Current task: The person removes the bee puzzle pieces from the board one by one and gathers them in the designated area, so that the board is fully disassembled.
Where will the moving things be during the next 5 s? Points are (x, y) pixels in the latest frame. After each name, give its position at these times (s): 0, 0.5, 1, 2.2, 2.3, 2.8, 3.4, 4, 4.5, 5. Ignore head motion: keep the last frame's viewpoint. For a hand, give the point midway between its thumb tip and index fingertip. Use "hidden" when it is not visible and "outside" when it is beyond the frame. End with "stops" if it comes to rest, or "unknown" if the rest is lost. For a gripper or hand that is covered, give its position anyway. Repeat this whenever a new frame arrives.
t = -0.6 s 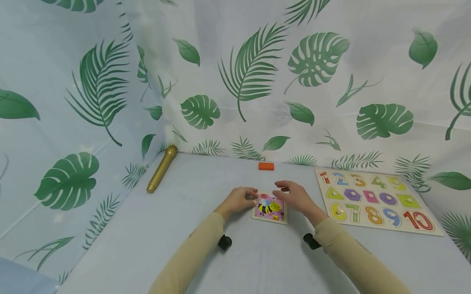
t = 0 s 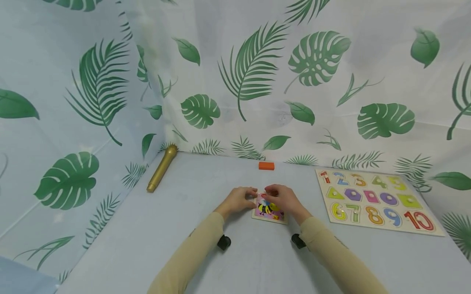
pink puzzle piece with red flower: (262, 197) (262, 196) (262, 196) (262, 196) (262, 196) (262, 196) (264, 193) (289, 183) stops
right hand: (272, 193) (269, 194) (268, 195) (269, 195) (269, 195) (270, 195) (274, 191) (298, 183) stops

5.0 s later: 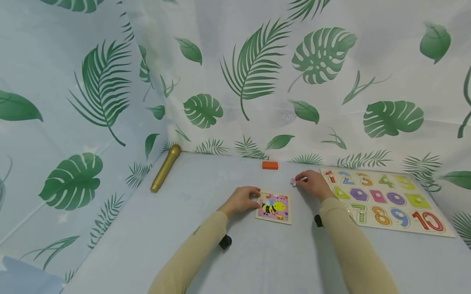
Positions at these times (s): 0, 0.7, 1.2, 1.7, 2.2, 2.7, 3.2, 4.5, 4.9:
right hand: (303, 181) (305, 182) (306, 183) (305, 183) (306, 183) (306, 183) (299, 181) (276, 198) (275, 198)

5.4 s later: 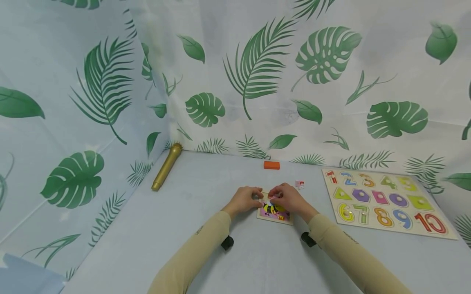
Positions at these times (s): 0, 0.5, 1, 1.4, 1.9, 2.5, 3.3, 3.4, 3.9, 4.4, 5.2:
pink puzzle edge piece: (274, 197) (274, 197) (274, 197) (274, 197) (274, 196) (274, 196) (275, 195) (276, 195) (293, 183) (311, 181) (312, 186)
right hand: (277, 198) (278, 198) (278, 198) (279, 198) (280, 197) (280, 197) (280, 197) (281, 196) (301, 185) (319, 182) (321, 186)

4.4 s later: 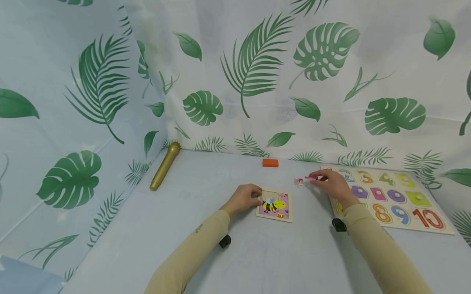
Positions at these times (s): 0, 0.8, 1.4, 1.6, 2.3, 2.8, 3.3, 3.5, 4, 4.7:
right hand: (317, 179) (319, 184) (317, 183) (317, 183) (317, 183) (317, 183) (318, 181) (321, 179) (318, 176) (293, 192)

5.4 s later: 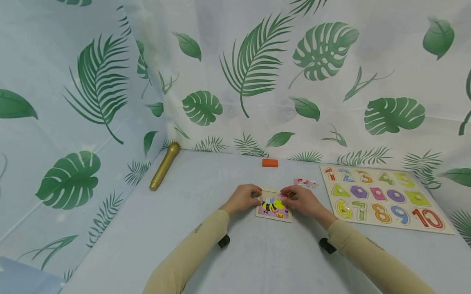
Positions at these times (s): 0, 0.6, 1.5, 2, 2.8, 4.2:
pink puzzle corner piece: (283, 197) (282, 197) (282, 197) (282, 197) (284, 197) (317, 183)
right hand: (289, 196) (286, 196) (286, 199) (286, 198) (288, 200) (321, 184)

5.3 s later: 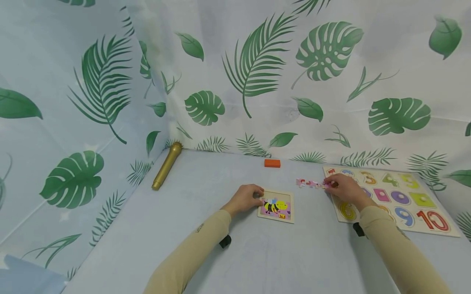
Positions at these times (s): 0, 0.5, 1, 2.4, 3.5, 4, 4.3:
right hand: (331, 186) (331, 186) (330, 187) (330, 186) (294, 194) (278, 200) (275, 200)

